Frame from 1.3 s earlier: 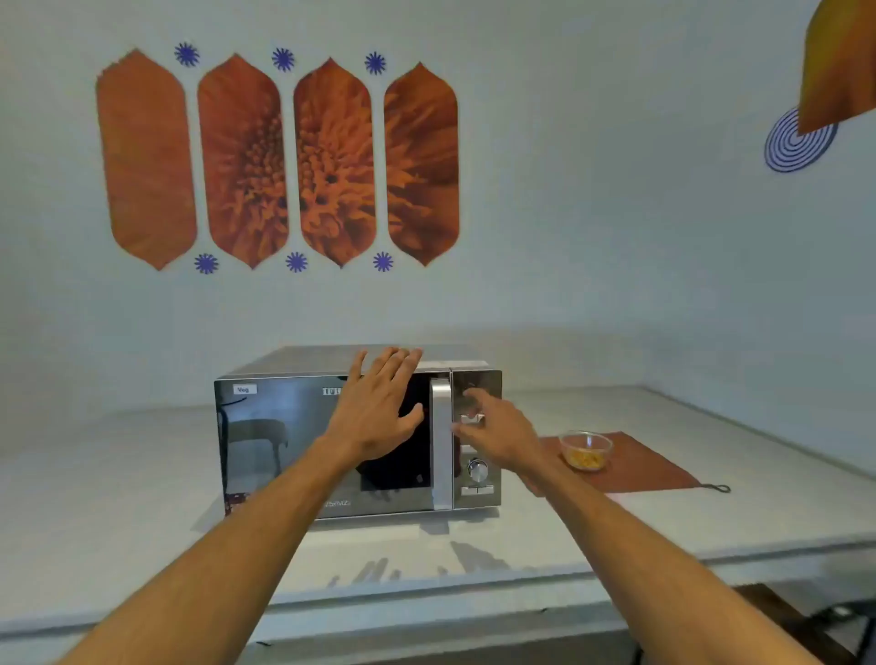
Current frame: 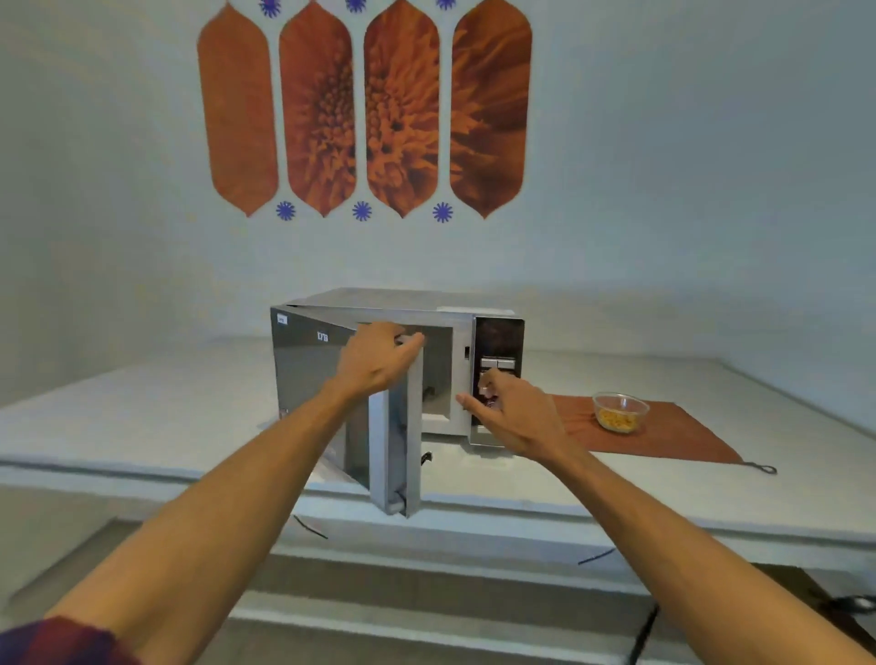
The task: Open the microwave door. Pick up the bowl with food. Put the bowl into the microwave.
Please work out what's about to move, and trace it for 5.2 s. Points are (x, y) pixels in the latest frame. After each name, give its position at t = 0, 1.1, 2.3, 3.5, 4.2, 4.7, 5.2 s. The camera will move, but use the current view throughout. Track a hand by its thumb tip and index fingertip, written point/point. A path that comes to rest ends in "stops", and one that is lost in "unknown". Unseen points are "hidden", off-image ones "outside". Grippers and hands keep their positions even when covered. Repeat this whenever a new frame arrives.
microwave door: (342, 406) (184, 418) stops
glass bowl with yellow food: (620, 413) (620, 413) (629, 403) (592, 423) (394, 392) (389, 377) (386, 375)
left hand: (420, 332)/(401, 358) (310, 396)/(283, 348) (605, 392)/(604, 398) (559, 406)/(566, 414) (366, 385)/(379, 391) (365, 368)/(374, 371) (364, 365)/(373, 369)
right hand: (460, 391)/(483, 389) (408, 412)/(433, 378) (631, 408)/(647, 399) (584, 436)/(615, 402) (387, 402)/(418, 369) (384, 370)/(404, 365) (374, 377)/(402, 364)

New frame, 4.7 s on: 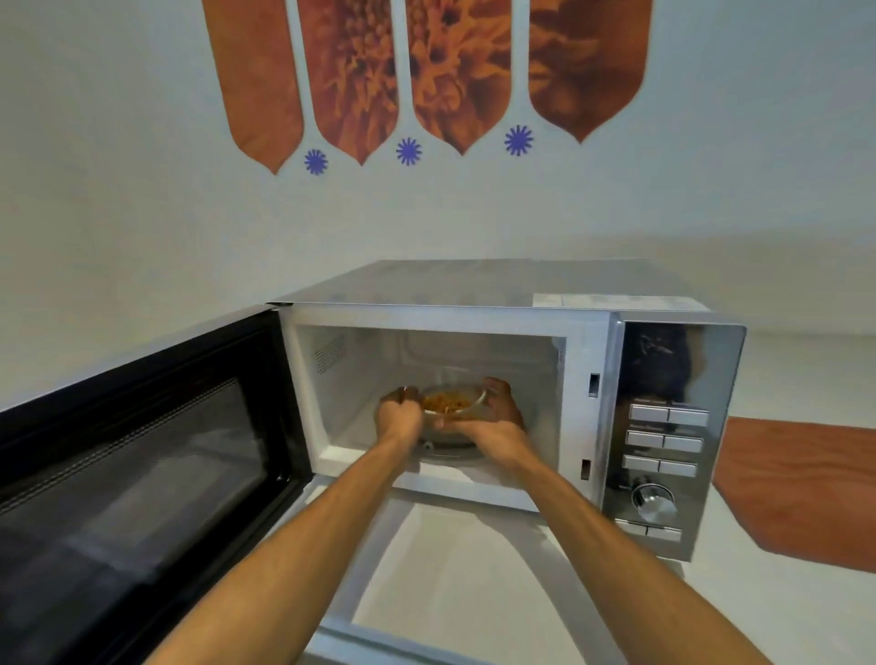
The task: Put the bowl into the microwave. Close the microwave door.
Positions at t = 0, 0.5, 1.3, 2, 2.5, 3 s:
microwave door: (133, 494) (133, 494) (133, 494) (133, 494) (191, 509) (376, 484)
left hand: (413, 392)/(426, 397) (413, 382)/(427, 386) (410, 378)/(399, 376) (220, 527)/(194, 422) outside (312, 528)/(381, 395)
right hand: (441, 401)/(473, 384) (428, 406)/(471, 377) (423, 398)/(475, 358) (338, 553)/(407, 419) outside/(266, 498) (313, 627)/(388, 424)

